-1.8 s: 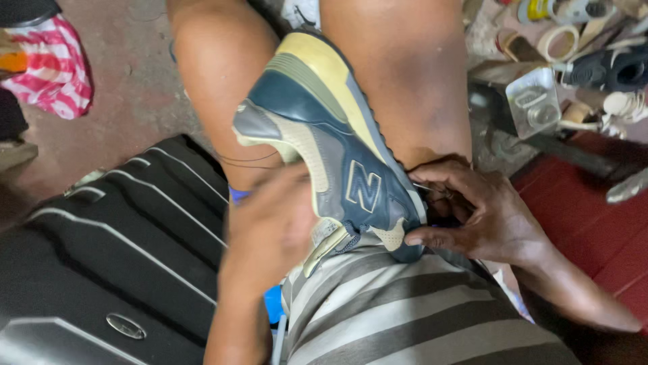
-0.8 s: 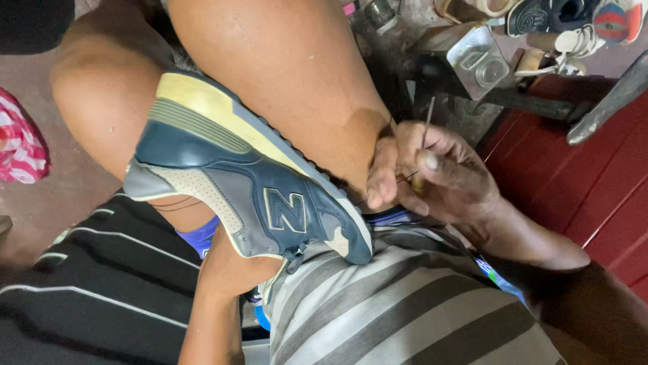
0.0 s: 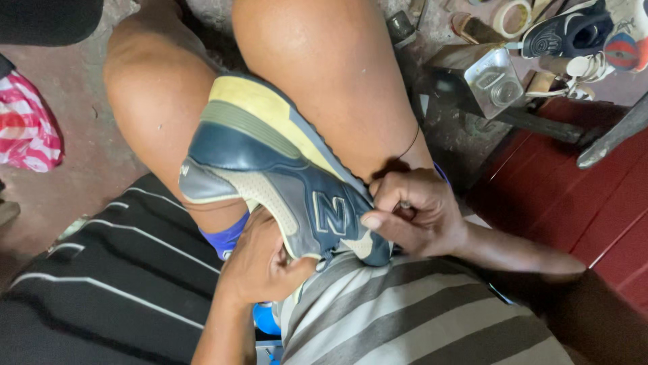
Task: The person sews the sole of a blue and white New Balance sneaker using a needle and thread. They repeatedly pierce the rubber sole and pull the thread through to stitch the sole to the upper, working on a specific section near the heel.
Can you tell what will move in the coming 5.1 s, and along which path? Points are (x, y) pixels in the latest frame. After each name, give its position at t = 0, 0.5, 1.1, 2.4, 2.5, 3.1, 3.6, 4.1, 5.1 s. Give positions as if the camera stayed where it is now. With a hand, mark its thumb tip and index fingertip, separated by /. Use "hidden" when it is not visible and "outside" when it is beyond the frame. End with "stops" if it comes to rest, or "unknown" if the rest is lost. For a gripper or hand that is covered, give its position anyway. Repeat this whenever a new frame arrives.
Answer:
blue and grey New Balance sneaker: (283, 172) (259, 185) (280, 177) (302, 158) (306, 160) (316, 156) (295, 141) (279, 138) (287, 147)
brass-handled sewing awl: (405, 206) (434, 162) (418, 107) (385, 86) (389, 89) (411, 147) (322, 258) (329, 243) (370, 211)
black thread: (410, 145) (432, 110) (387, 143) (221, 225) (224, 222) (226, 213) (429, 123) (379, 116) (379, 116)
left hand: (316, 257)/(317, 227) (328, 305)/(296, 230) (275, 250)/(283, 167) (281, 218)/(309, 139) (285, 218)/(314, 140) (300, 224)/(320, 146) (281, 230)/(285, 146) (299, 261)/(269, 154) (356, 254)/(336, 204)
right hand: (363, 219)/(393, 221) (413, 181)/(416, 196) (430, 118)/(400, 116) (391, 84)/(374, 89) (394, 90)/(378, 93) (411, 152)/(402, 134) (357, 259)/(322, 252) (372, 248)/(333, 238) (385, 212)/(372, 211)

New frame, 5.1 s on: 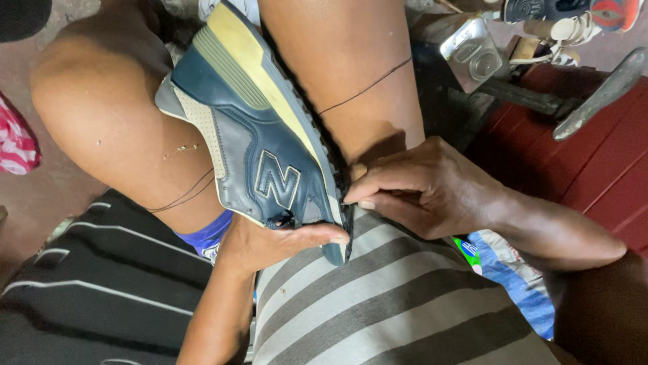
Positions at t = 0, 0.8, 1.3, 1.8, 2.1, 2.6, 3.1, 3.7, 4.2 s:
blue and grey New Balance sneaker: (261, 137) (245, 135) (246, 139) (235, 132) (277, 143) (248, 146) (241, 130) (225, 134) (226, 137)
brass-handled sewing awl: (354, 199) (359, 199) (362, 189) (365, 179) (403, 173) (385, 177) (365, 180) (363, 192) (355, 189)
black thread: (364, 89) (364, 89) (364, 89) (364, 89) (184, 203) (180, 203) (356, 100) (345, 96) (341, 96)
left hand: (344, 244)/(319, 193) (341, 233)/(321, 202) (350, 227)/(317, 192) (325, 247)/(297, 203) (68, 212)/(80, 218) (276, 220)/(278, 191) (224, 189)/(239, 188) (277, 223)/(265, 186) (283, 219)/(274, 191)
right hand: (370, 199)/(355, 199) (376, 203)/(359, 187) (378, 202)/(377, 197) (400, 186)/(373, 187) (406, 172)/(386, 172) (383, 183)/(368, 182) (386, 187)/(359, 179) (386, 193)/(366, 185) (382, 185)/(362, 180)

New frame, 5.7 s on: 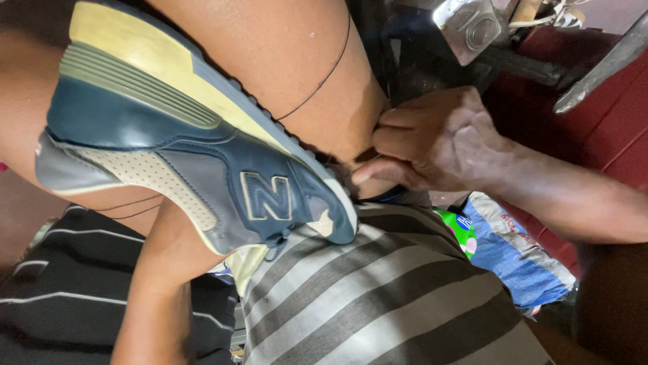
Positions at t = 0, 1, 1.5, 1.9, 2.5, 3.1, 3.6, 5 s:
blue and grey New Balance sneaker: (194, 137) (204, 116) (202, 126) (177, 139) (193, 132) (205, 136) (200, 138) (183, 141)
brass-handled sewing awl: (367, 157) (370, 200) (387, 178) (450, 202) (430, 180) (414, 163) (365, 180) (377, 157)
black thread: (319, 86) (328, 69) (333, 66) (345, 132) (350, 134) (361, 149) (366, 132) (353, 153)
left hand: (256, 227)/(242, 186) (341, 192)/(336, 181) (316, 226)/(308, 218) (351, 230)/(354, 166) (368, 225)/(346, 120) (239, 247)/(214, 217) (253, 222)/(241, 190) (240, 228)/(232, 199)
right hand: (357, 184)/(397, 150) (370, 215)/(354, 182) (371, 203)/(383, 198) (423, 233)/(422, 229) (525, 6)/(536, 1) (402, 164)/(372, 133) (325, 230)/(316, 152) (382, 227)/(353, 115)

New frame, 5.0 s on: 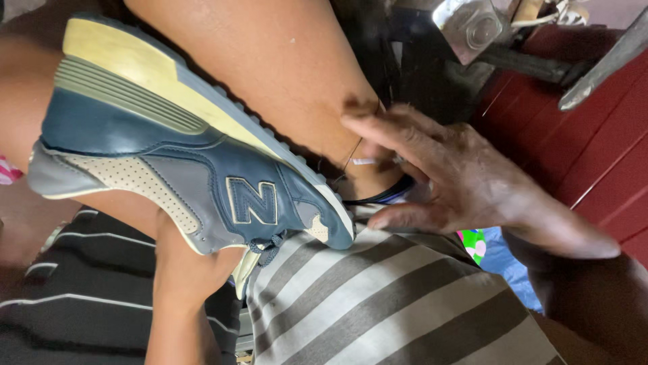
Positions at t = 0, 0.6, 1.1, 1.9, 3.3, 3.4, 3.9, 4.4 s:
blue and grey New Balance sneaker: (187, 147) (291, 140) (198, 153) (195, 151) (191, 190) (193, 187) (190, 182) (177, 174)
brass-handled sewing awl: (373, 161) (412, 175) (363, 183) (375, 172) (334, 223) (315, 268) (279, 285) (308, 243)
black thread: (349, 157) (223, 163) (146, 209) (360, 101) (353, 135) (347, 136) (341, 131) (341, 131)
left hand: (242, 230)/(235, 201) (75, 144)/(79, 155) (256, 243)/(233, 193) (262, 254)/(243, 202) (229, 278)/(189, 213) (230, 273)/(188, 208) (238, 269)/(199, 203) (277, 254)/(234, 206)
right hand: (377, 230)/(349, 121) (381, 218)/(393, 150) (358, 221)/(347, 178) (353, 196)/(360, 201) (372, 213)/(345, 218) (347, 254)/(311, 256) (328, 281)/(274, 282) (333, 242)/(298, 236)

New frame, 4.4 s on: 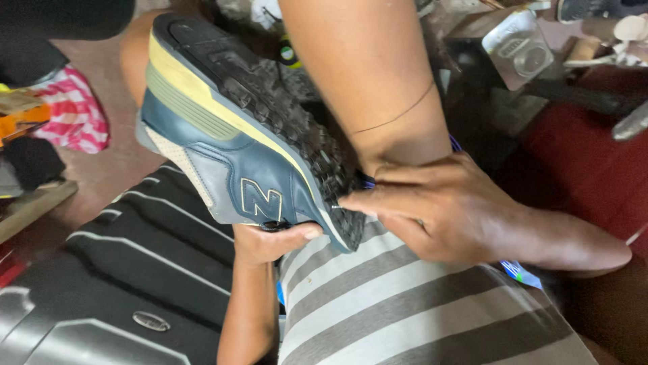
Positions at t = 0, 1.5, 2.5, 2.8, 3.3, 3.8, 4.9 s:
blue and grey New Balance sneaker: (251, 140) (258, 128) (288, 137) (280, 124) (268, 128) (268, 129) (264, 131)
brass-handled sewing awl: (352, 210) (368, 180) (399, 165) (387, 164) (388, 171) (380, 178) (380, 176)
black thread: (397, 116) (397, 116) (222, 178) (360, 141) (224, 175) (402, 137) (404, 133)
left hand: (316, 229)/(287, 180) (354, 206)/(332, 182) (306, 212)/(304, 179) (268, 199)/(264, 188) (306, 206)/(287, 165) (309, 208)/(302, 181) (310, 211)/(303, 182)
right hand: (373, 214)/(346, 201) (386, 174)/(378, 170) (403, 171)/(393, 163) (400, 173)/(382, 165) (397, 172)/(377, 164) (407, 179)/(388, 172) (399, 185)/(386, 167)

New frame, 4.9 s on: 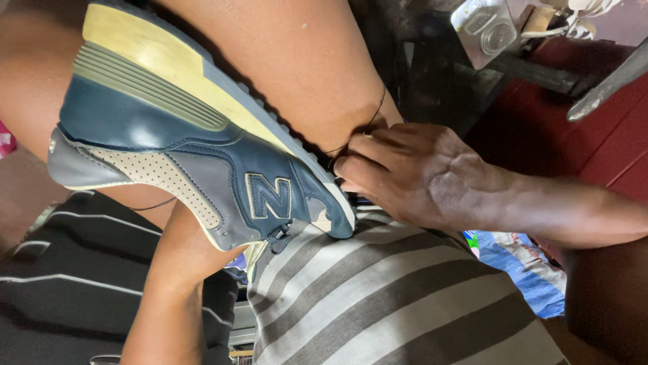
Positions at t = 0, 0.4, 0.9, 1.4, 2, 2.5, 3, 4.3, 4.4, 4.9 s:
blue and grey New Balance sneaker: (197, 132) (201, 140) (203, 134) (194, 132) (212, 130) (210, 128) (208, 129) (199, 132) (196, 127) (206, 185)
brass-handled sewing awl: (342, 179) (350, 170) (350, 163) (340, 171) (347, 162) (374, 168) (354, 173) (340, 195) (342, 174) (391, 166)
black thread: (364, 127) (350, 151) (349, 148) (341, 147) (345, 150) (159, 203) (369, 129) (375, 134) stops
left hand: (267, 220)/(254, 187) (261, 218)/(255, 194) (270, 217)/(253, 178) (261, 227)/(241, 181) (275, 212)/(262, 178) (267, 215)/(254, 178) (262, 219)/(251, 182) (289, 203)/(269, 180) (286, 204)/(269, 184) (217, 277)/(194, 201)
right hand: (363, 188)/(347, 170) (349, 202)/(383, 176) (344, 189)/(390, 161) (364, 187)/(355, 166) (349, 192)/(384, 165) (387, 164)/(371, 179) (361, 195)/(366, 165) (364, 194)/(357, 181) (364, 202)/(357, 172) (436, 165)/(407, 149)

